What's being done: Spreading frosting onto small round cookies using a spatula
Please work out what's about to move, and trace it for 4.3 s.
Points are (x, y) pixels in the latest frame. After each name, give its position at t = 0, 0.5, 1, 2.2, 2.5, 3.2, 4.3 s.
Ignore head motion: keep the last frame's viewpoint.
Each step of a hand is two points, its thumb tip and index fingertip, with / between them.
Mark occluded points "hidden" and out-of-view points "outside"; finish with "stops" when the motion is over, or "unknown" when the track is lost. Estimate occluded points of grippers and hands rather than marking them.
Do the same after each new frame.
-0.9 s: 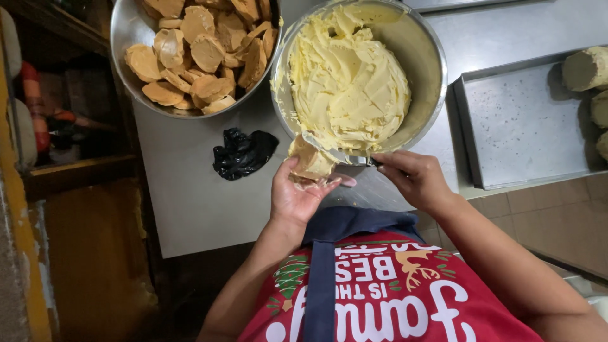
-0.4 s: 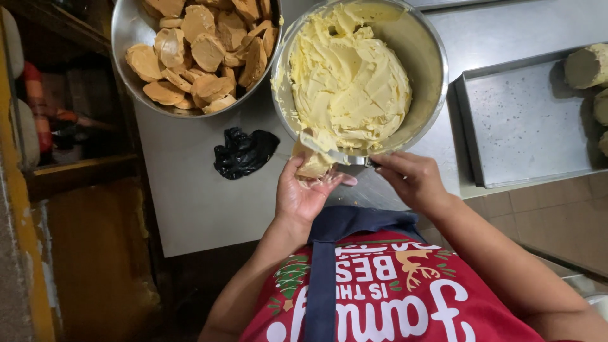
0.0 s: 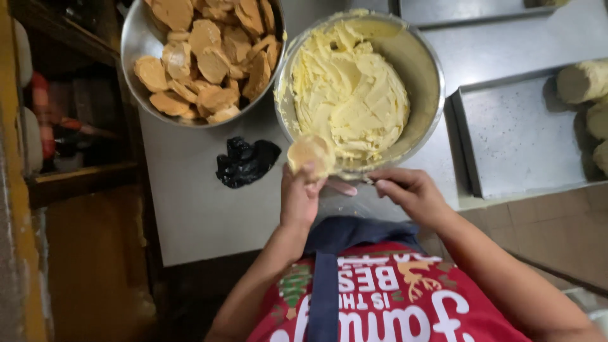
round frosted cookie stack: (312, 158) (312, 157) (334, 165) (319, 165) (320, 167) (329, 175) (339, 209)
black-handled metal spatula: (355, 177) (355, 184) (343, 170) (366, 192) (369, 169) (390, 192) (371, 178)
left hand: (310, 165)/(304, 157) (315, 167)/(302, 143) (339, 187)/(338, 158) (326, 191)/(313, 152) (325, 192)/(317, 156) (307, 175)/(322, 157) (322, 210)/(348, 190)
right hand: (378, 186)/(370, 178) (380, 190)/(374, 180) (381, 176)/(375, 166) (403, 196)/(394, 183) (403, 183)/(395, 173) (427, 194)/(415, 180) (403, 179)/(398, 187)

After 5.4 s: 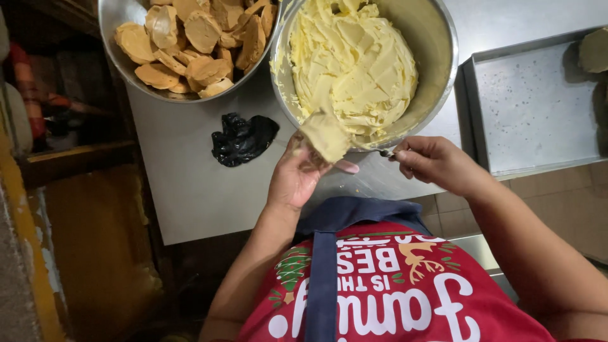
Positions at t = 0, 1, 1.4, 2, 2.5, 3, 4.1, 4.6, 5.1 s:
round frosted cookie stack: (323, 139) (283, 171) (270, 141) (267, 145) (280, 143) (291, 138) (284, 149) (283, 155) (284, 145)
black-handled metal spatula: (366, 149) (400, 102) (383, 98) (386, 100) (377, 116) (324, 169) (342, 161) (335, 165) (318, 173)
left hand: (308, 137)/(317, 122) (255, 157)/(273, 131) (239, 135)/(257, 110) (225, 131)/(266, 107) (242, 128)/(276, 111) (252, 120)/(290, 105) (242, 119)/(298, 105) (244, 124)/(294, 117) (243, 117)/(290, 107)
right hand: (396, 154)/(396, 165) (430, 112)/(437, 114) (409, 128)/(411, 107) (417, 111)/(418, 109) (386, 122)/(387, 123) (353, 174)/(348, 168) (369, 168)/(366, 163) (362, 176)/(361, 171) (343, 184)/(343, 180)

